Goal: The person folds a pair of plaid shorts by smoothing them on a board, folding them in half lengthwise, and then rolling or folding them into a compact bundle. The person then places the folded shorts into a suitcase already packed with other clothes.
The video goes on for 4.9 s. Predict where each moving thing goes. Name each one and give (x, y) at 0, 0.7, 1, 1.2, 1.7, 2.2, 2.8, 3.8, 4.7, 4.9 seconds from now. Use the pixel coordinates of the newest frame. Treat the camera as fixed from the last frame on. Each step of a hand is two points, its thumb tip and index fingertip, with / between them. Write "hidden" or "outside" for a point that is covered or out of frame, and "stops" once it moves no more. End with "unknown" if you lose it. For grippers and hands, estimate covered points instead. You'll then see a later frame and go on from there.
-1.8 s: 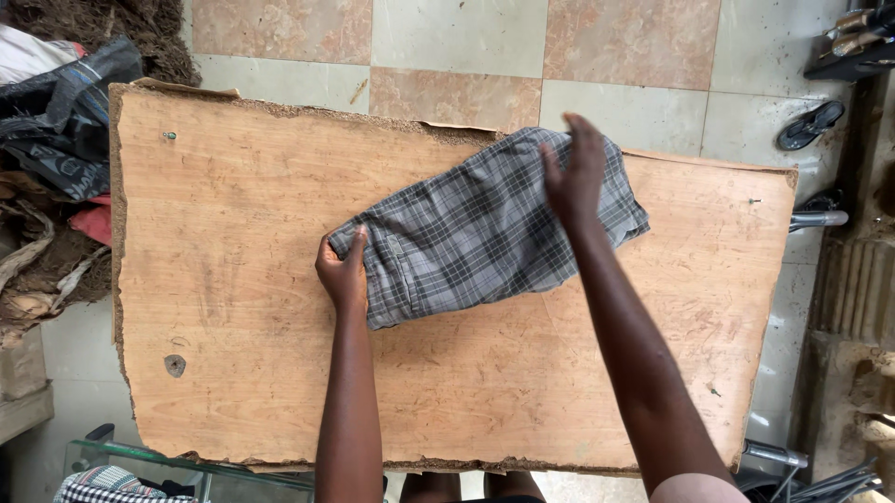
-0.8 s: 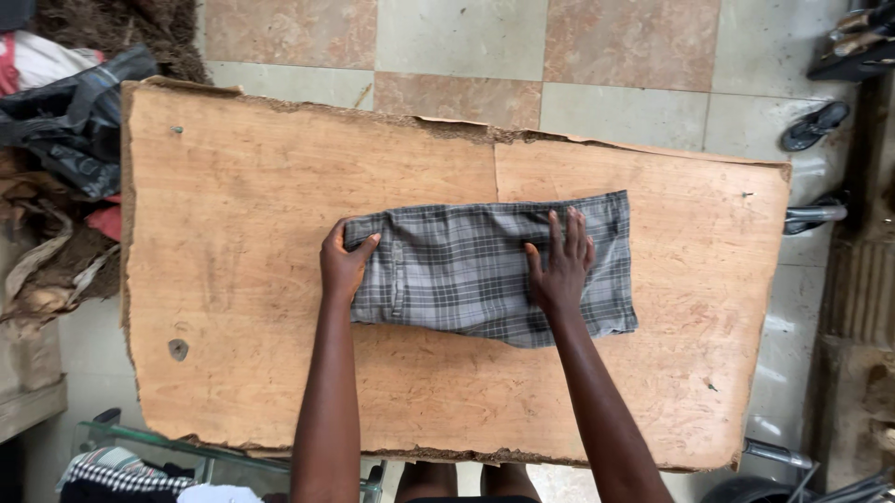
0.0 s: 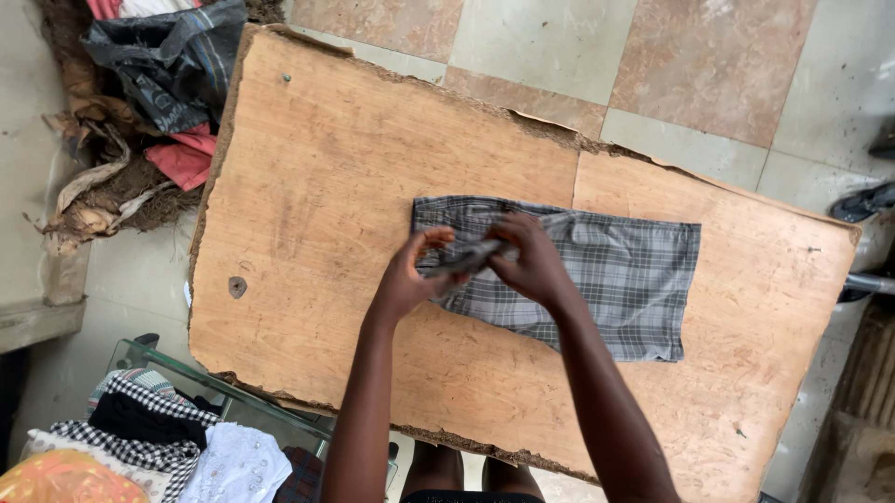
gray plaid shorts: (557, 277) (537, 276) (538, 277) (538, 277) (535, 277) (540, 271) (545, 272) (544, 269) (526, 276) (521, 275)
left hand: (468, 282)/(451, 231) (433, 310)/(411, 298) (419, 292)/(401, 300) (420, 289)/(402, 297) (451, 270)/(448, 237) (474, 266)/(456, 228) (474, 267)/(455, 230) (482, 272)/(458, 227) (621, 340)/(622, 284) (621, 350)/(621, 284)
right hand: (488, 256)/(484, 244) (455, 232)/(445, 219) (434, 221)/(425, 208) (439, 218)/(434, 206) (457, 255)/(467, 223) (649, 267)/(678, 253) (688, 244)/(696, 242) (632, 254)/(663, 229) (656, 317)/(666, 316) (639, 317)/(642, 324)

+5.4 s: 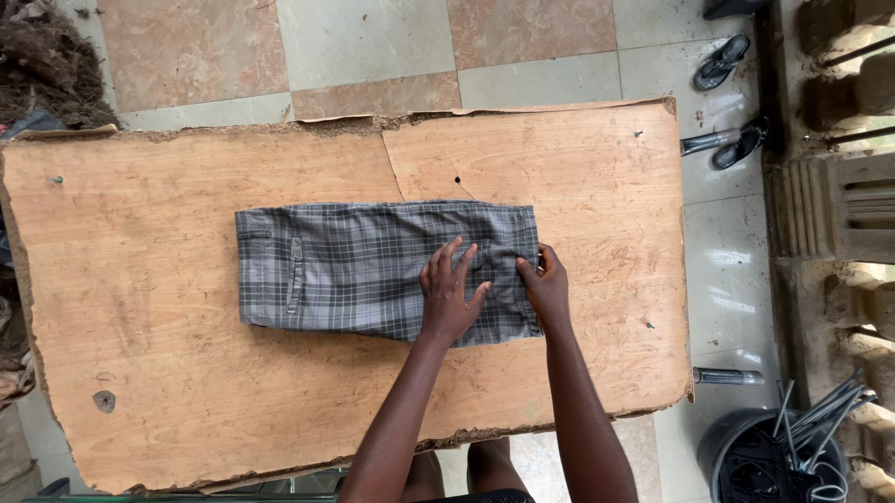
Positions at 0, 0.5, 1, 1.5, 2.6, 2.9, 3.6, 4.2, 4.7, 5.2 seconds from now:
gray plaid shorts: (389, 270) (374, 272) (356, 268) (359, 271) (356, 274) (354, 279) (357, 284) (305, 282) (301, 274) (296, 276)
left hand: (489, 284)/(473, 245) (438, 255)/(463, 252) (415, 266)/(392, 254) (413, 253)/(400, 233) (410, 296)/(385, 267) (393, 306)/(377, 278) (431, 300)/(419, 270) (254, 319)/(323, 280) (285, 302)/(281, 286) (290, 307)/(283, 283)
right hand: (518, 259)/(525, 247) (464, 267)/(493, 230) (393, 339)/(399, 305) (416, 342)/(407, 307) (411, 269)/(425, 233) (438, 272)/(463, 244) (443, 293)/(457, 268) (338, 287)/(362, 236) (283, 281)/(280, 251) (308, 262)/(332, 222)

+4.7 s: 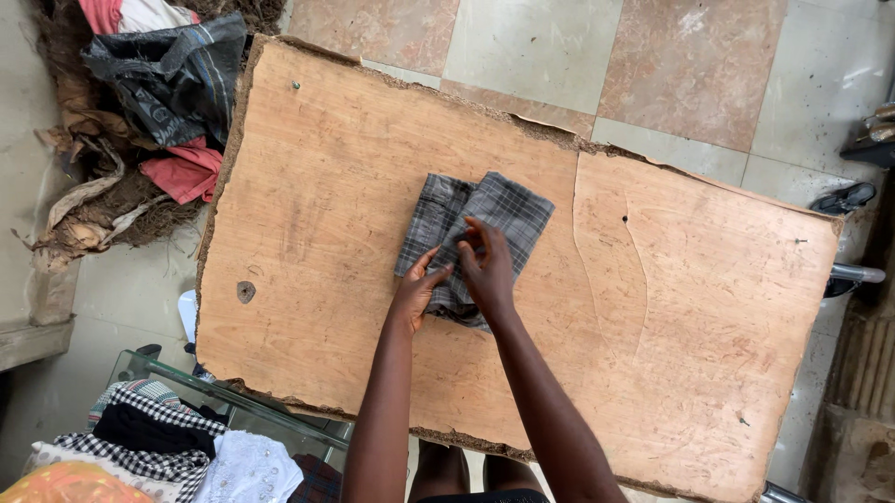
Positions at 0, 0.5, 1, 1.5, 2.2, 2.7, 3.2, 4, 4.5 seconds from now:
gray plaid shorts: (473, 245) (467, 245) (473, 251) (506, 268) (513, 272) (542, 283) (539, 282) (550, 283) (605, 303)
left hand: (453, 263)/(437, 248) (452, 269)/(442, 246) (449, 297)/(445, 250) (576, 358)/(581, 322) (521, 287)/(494, 242) (519, 286)/(494, 241) (514, 286)/(488, 241) (466, 246)/(441, 237) (585, 306)/(572, 275)
right hand: (461, 245)/(468, 217) (487, 237)/(525, 211) (502, 277)/(526, 266) (582, 292)/(583, 287) (576, 304)/(588, 290) (674, 334)/(689, 321) (612, 310)/(644, 293) (544, 305)/(558, 277) (613, 287)/(574, 276)

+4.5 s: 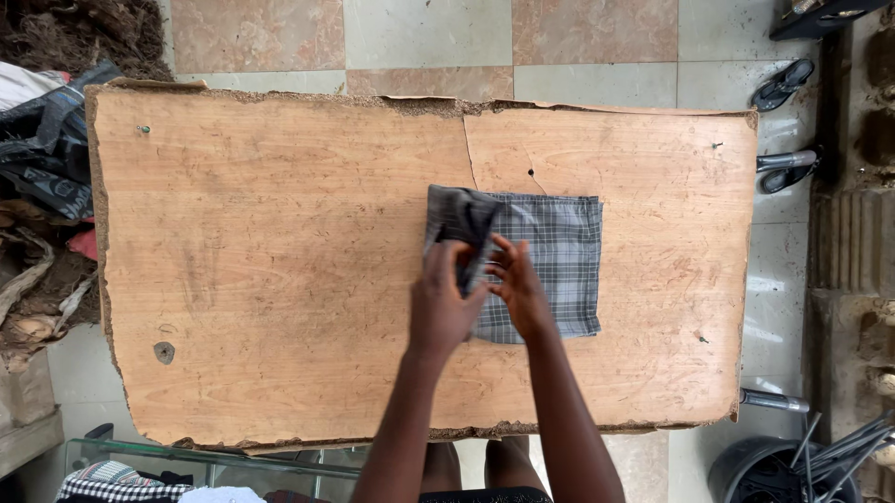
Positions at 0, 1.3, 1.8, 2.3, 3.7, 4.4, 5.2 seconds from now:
gray plaid shorts: (510, 263) (539, 256) (540, 256) (540, 255) (528, 244) (500, 252) (502, 245)
left hand: (482, 275)/(461, 247) (491, 254)/(469, 244) (484, 270)/(470, 271) (475, 267)/(435, 246) (481, 263)/(455, 207) (459, 285)/(433, 260) (458, 237)/(433, 220)
right hand: (517, 243)/(485, 239) (584, 246)/(605, 228) (533, 245)/(571, 211) (524, 285)/(539, 269) (580, 261)/(604, 217) (546, 283)/(574, 244) (564, 231)/(571, 221)

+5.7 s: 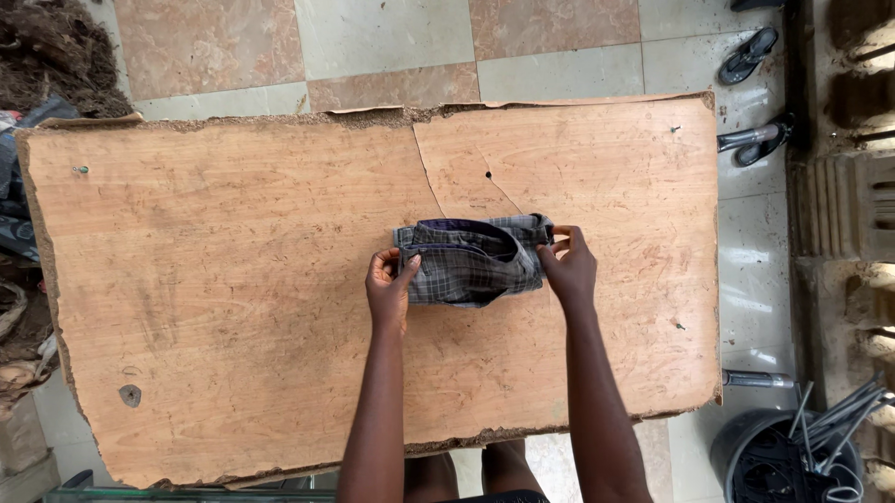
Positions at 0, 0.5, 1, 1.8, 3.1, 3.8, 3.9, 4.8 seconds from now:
gray plaid shorts: (471, 260) (475, 258) (482, 256) (483, 265) (470, 263) (464, 273) (466, 282) (612, 481)
left hand: (418, 260)/(404, 252) (426, 245)/(399, 236) (468, 260)/(460, 228) (479, 290)/(489, 254) (460, 264)/(420, 258) (444, 277)/(439, 262) (437, 290)/(441, 271) outside/(550, 391)
right hand: (540, 246)/(551, 236) (514, 239)/(529, 236) (503, 241)/(522, 209) (534, 225)/(531, 246) (380, 245)/(391, 215) (406, 279)/(409, 237) (420, 316)/(420, 268) outside/(660, 374)

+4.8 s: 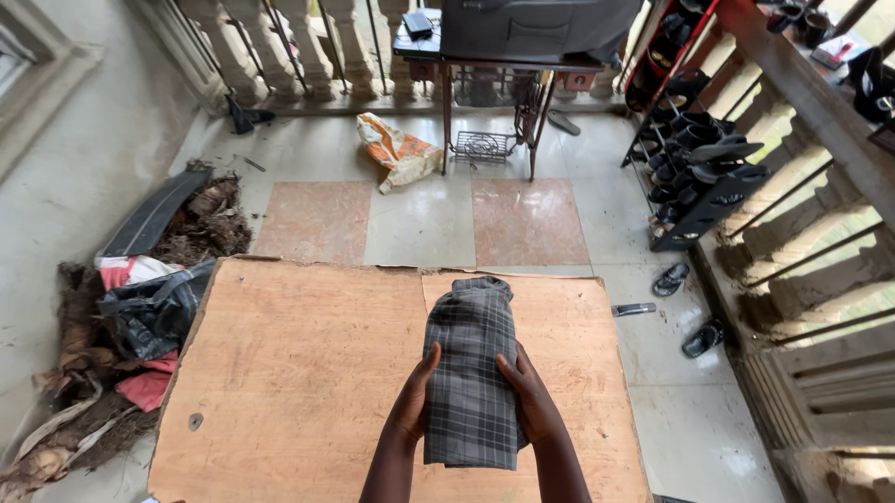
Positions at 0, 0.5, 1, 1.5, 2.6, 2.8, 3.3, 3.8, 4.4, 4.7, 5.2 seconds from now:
gray plaid shorts: (473, 373) (481, 420) outside outside outside outside outside outside outside outside outside
left hand: (433, 347)/(455, 348) (444, 416)/(452, 390) outside outside outside outside outside outside outside outside outside
right hand: (501, 354)/(502, 339) (521, 422)/(533, 370) outside outside outside outside outside outside outside outside outside

